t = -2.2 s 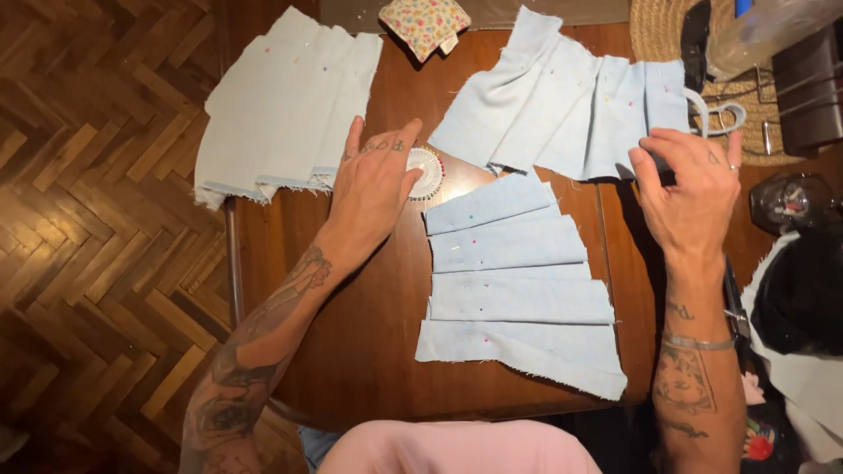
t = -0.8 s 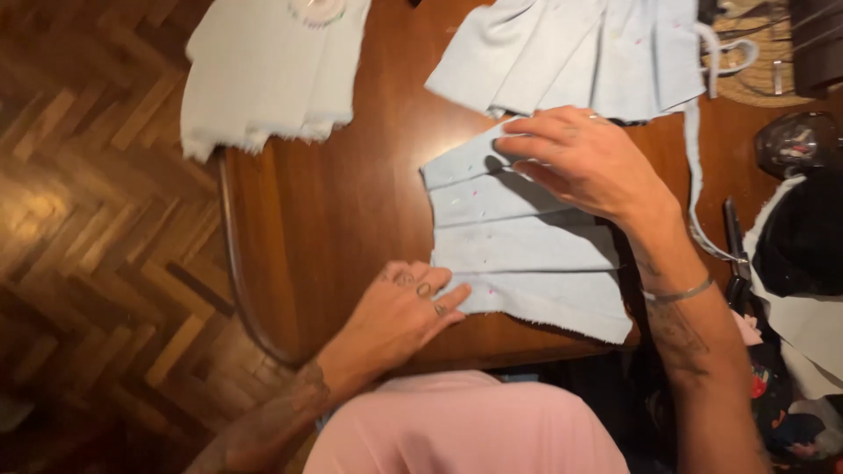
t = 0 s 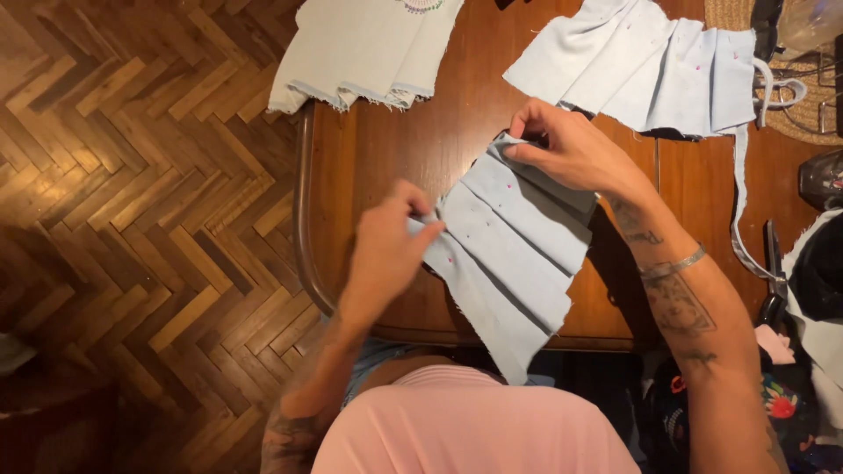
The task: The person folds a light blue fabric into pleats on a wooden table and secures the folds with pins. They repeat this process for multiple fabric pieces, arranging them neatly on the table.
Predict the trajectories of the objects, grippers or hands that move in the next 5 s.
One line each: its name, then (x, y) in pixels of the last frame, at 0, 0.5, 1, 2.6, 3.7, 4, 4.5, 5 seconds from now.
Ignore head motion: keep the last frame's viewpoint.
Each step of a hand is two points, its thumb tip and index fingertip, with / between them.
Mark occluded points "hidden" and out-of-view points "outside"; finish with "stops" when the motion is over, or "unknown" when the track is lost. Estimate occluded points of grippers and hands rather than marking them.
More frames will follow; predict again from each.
light blue pleated fabric panel: (511, 250) (374, 144) (404, 97) (366, 90) stops
long light blue fabric piece: (639, 68) (639, 68) (639, 68) (537, 244) (525, 254) (522, 247) (517, 264) (520, 264)
floral pincushion: outside outside outside outside outside outside outside (554, 35)
left hand: (439, 225)/(423, 216) (339, 68)/(336, 33) (398, 65)/outside (629, 175)/(617, 183) (588, 187)/(594, 179) (589, 170)/(576, 179) (589, 196)/(588, 181) (587, 211)/(598, 170)
right hand: (508, 149)/(520, 143) (447, 92)/(453, 71) (522, 87)/(544, 31) (622, 189)/(631, 184) unknown

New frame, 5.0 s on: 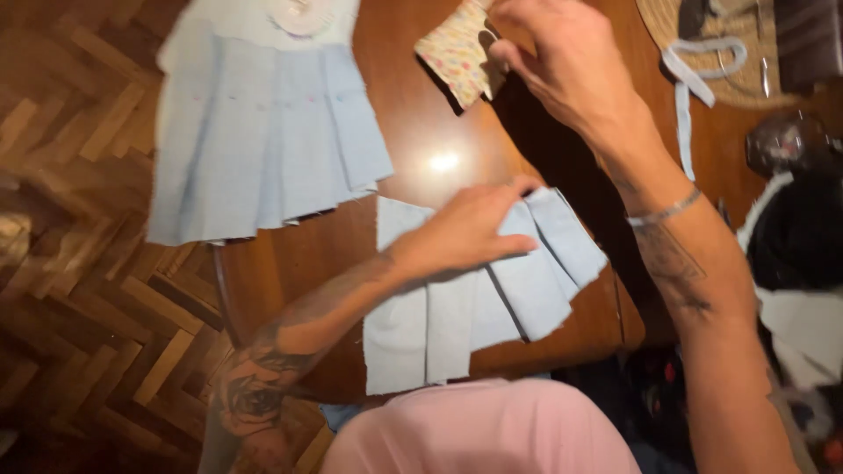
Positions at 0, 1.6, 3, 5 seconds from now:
long light blue fabric piece: (477, 296) (488, 311) (479, 292) (488, 281)
floral pincushion: (461, 53) (458, 98) stops
left hand: (533, 240)/(539, 189) (485, 257)/(466, 204) (461, 233)/(468, 208) (417, 249)/(414, 204)

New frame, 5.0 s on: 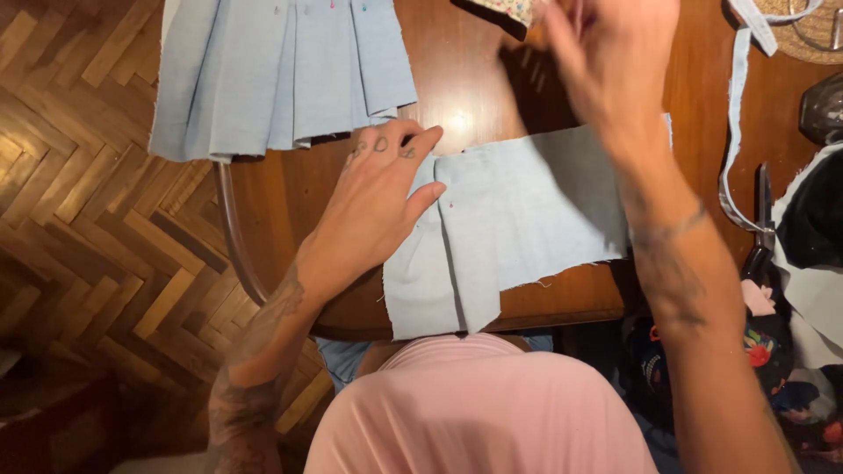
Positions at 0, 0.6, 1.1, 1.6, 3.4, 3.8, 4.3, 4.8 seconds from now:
long light blue fabric piece: (514, 217) (538, 191) (503, 222) (491, 232) (442, 199) (440, 229) (484, 216) (454, 230)
left hand: (437, 186)/(439, 137) (456, 181)/(450, 162) (429, 177)/(417, 156) (405, 263)/(376, 232) (406, 229)/(430, 180) (387, 292)/(404, 254) (404, 275)/(433, 227) (288, 301)/(281, 236)
right hand: outside/(574, 33) (467, 226)/(469, 221) (572, 30)/(583, 36) unknown

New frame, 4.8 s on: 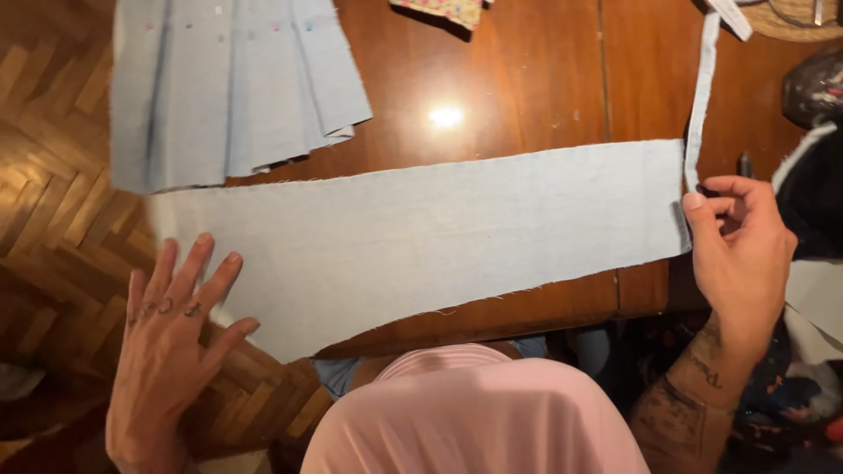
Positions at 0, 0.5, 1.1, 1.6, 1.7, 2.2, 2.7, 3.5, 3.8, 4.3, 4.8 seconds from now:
long light blue fabric piece: (415, 237) (411, 238) (403, 208) (401, 201) (398, 201) (393, 200) (392, 199) (390, 200) (402, 204) (404, 199) (405, 191)
narrow light blue fabric strap: (703, 86) (713, 113) (726, 80) stops
left hand: (252, 320)/(238, 256) (273, 296)/(281, 240) (541, 204)/(583, 187) (550, 209)/(591, 183) (552, 212)/(594, 189) (564, 186)/(594, 168) (549, 182)/(580, 162) (561, 187)/(580, 154) (558, 193)/(592, 169) (589, 182)/(612, 165) (594, 167)/(587, 167)
right hand: (699, 196)/(712, 191) (745, 198)/(760, 185) (657, 173)/(665, 170) (641, 174)/(640, 180) (635, 170)/(630, 176) (602, 173)/(603, 171) (602, 166)/(612, 169) (613, 176)/(636, 149) (658, 160)/(663, 152) (650, 155)/(642, 153) (609, 160)/(615, 157)

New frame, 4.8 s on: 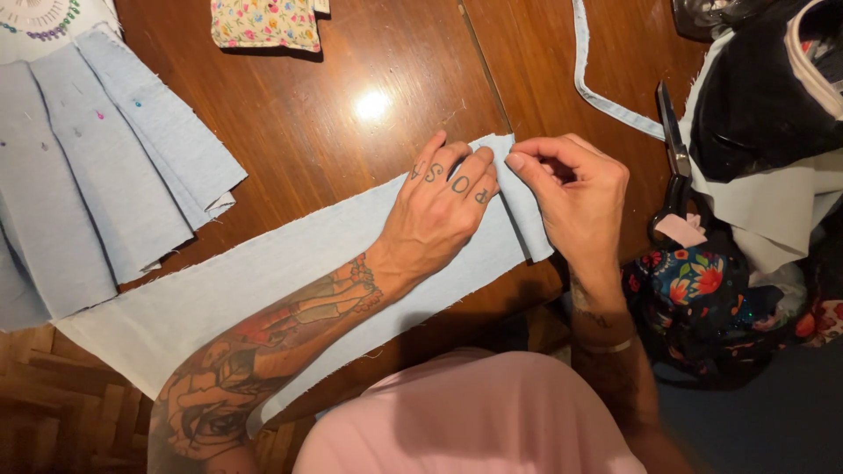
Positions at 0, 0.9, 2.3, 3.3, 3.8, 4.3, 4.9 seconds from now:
left hand: (491, 173)/(487, 171) (489, 176)/(495, 171) (497, 169)/(489, 170) (472, 183)/(489, 143) (451, 163)/(471, 144) (459, 163)/(489, 123) (474, 165)/(492, 129)
right hand: (510, 152)/(515, 147) (515, 149)/(534, 126) (520, 235)/(532, 203) (527, 168)/(522, 152) outside unknown

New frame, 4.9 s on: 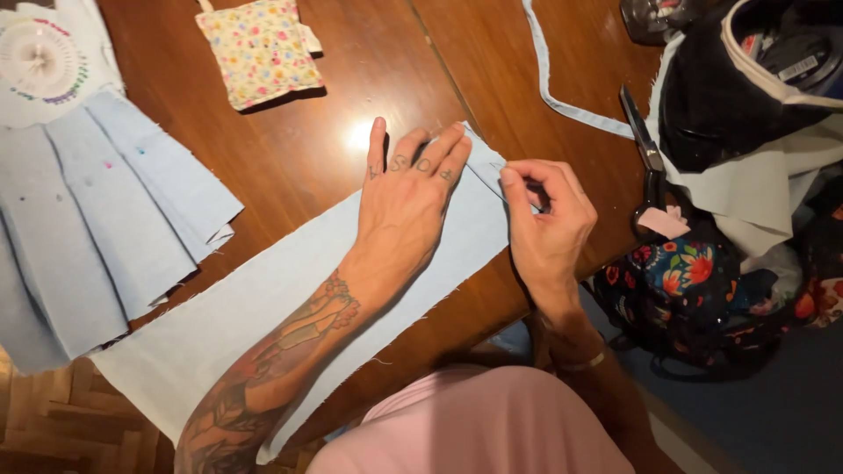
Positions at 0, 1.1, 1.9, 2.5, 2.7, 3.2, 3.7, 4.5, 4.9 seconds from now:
long light blue fabric piece: (310, 270) (316, 269) (312, 272) (372, 296) (380, 291) (377, 284) (360, 285) (373, 278) (375, 279)
yellow-headed sewing pin: (501, 171) (496, 186) (493, 187) (498, 196) (497, 197) (499, 175) stops
left hand: (451, 176)/(463, 142) (475, 158)/(459, 140) (474, 165)/(456, 139) (481, 171)/(454, 135) (486, 177)/(461, 139) (463, 143)/(455, 101) (422, 157)/(437, 164) (445, 166)/(426, 169) (456, 173)/(448, 168)
right hand: (508, 169)/(511, 170) (503, 188)/(502, 188) (499, 191)/(501, 192) (511, 190)/(507, 192) (509, 192)/(506, 194) (484, 205)/(491, 193) (460, 247)/(473, 236) (478, 251)/(493, 249) (495, 244)/(503, 241)

